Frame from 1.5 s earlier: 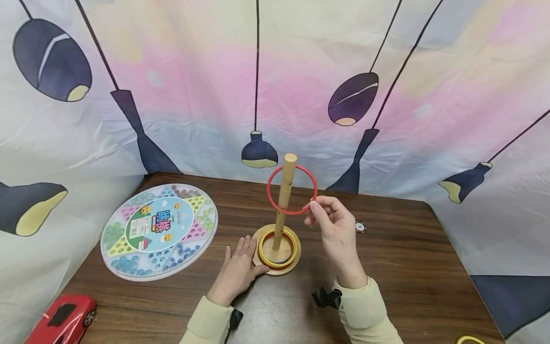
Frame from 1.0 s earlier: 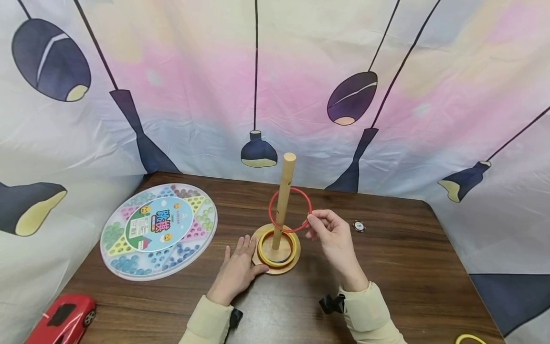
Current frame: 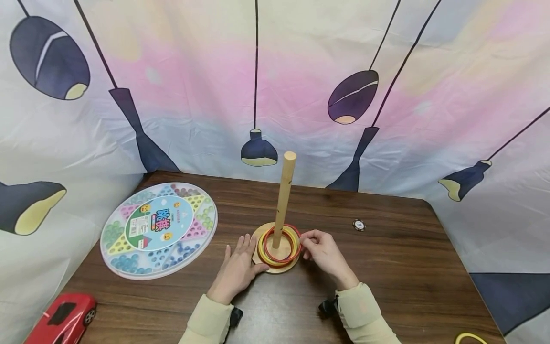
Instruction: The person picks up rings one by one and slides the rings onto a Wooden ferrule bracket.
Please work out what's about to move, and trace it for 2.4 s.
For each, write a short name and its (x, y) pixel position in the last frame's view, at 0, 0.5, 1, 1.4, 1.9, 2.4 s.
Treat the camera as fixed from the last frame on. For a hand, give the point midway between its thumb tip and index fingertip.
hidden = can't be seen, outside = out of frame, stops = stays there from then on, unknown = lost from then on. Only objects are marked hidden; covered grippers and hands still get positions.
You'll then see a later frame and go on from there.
right hand: (295, 241) (291, 241) (289, 242) (290, 244) (300, 249) (341, 259)

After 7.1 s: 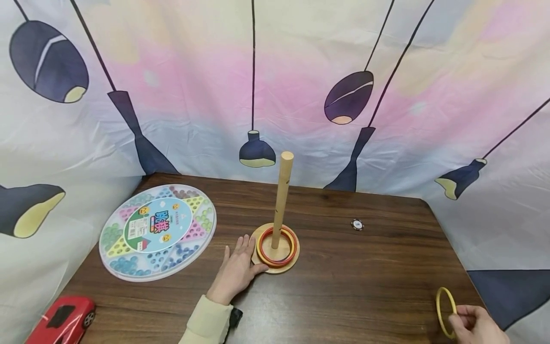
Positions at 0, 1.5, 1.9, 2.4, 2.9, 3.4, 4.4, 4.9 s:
yellow plastic ring: (446, 312) (383, 244) (361, 230) (341, 218) (331, 207) (312, 199) (290, 173) (287, 187)
right hand: (454, 319) (399, 252) (377, 240) (359, 227) (347, 216) (328, 208) (304, 193) (296, 200)

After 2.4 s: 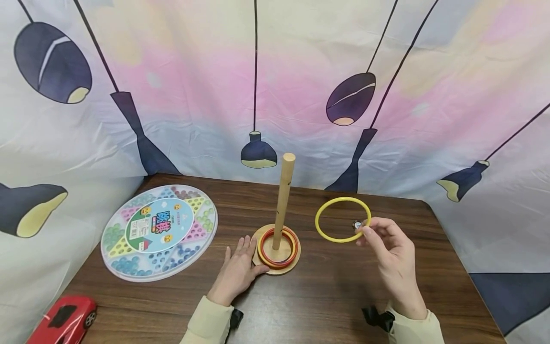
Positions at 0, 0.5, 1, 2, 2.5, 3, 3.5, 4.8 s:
yellow plastic ring: (343, 220) (333, 208) (313, 201) (291, 174) (288, 188) (288, 206) (283, 221) (276, 246)
right hand: (360, 229) (349, 218) (329, 209) (306, 194) (297, 201) (292, 215) (290, 227) (289, 249)

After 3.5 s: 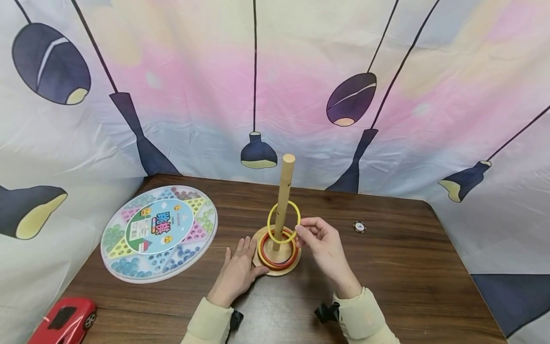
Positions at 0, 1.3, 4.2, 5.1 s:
yellow plastic ring: (284, 222) (277, 247) stops
right hand: (291, 228) (289, 251) unknown

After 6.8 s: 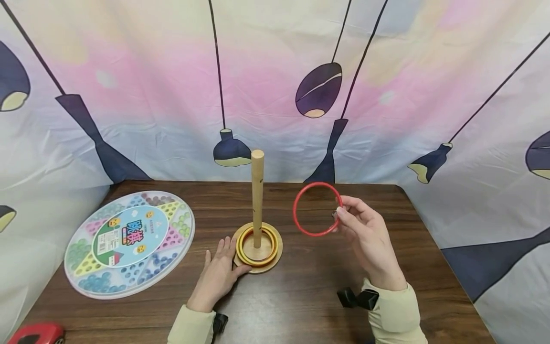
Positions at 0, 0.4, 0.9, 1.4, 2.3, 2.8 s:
red plastic ring: (318, 209) (306, 192) (283, 177) (256, 186) (260, 243) (259, 244)
right hand: (330, 207) (320, 189) (296, 175) (270, 184) (266, 234) (266, 233)

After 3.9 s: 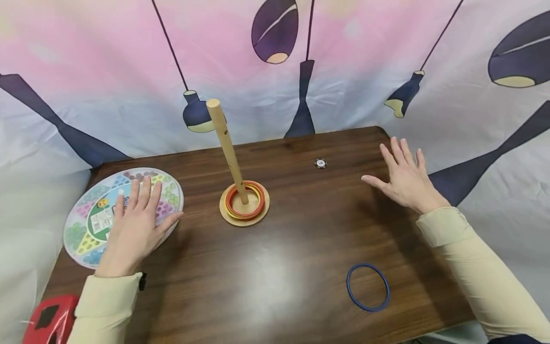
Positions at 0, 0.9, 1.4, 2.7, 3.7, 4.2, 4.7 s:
blue plastic ring: (368, 287) (362, 282) (332, 232) (297, 194) (273, 152) (263, 131) (247, 120)

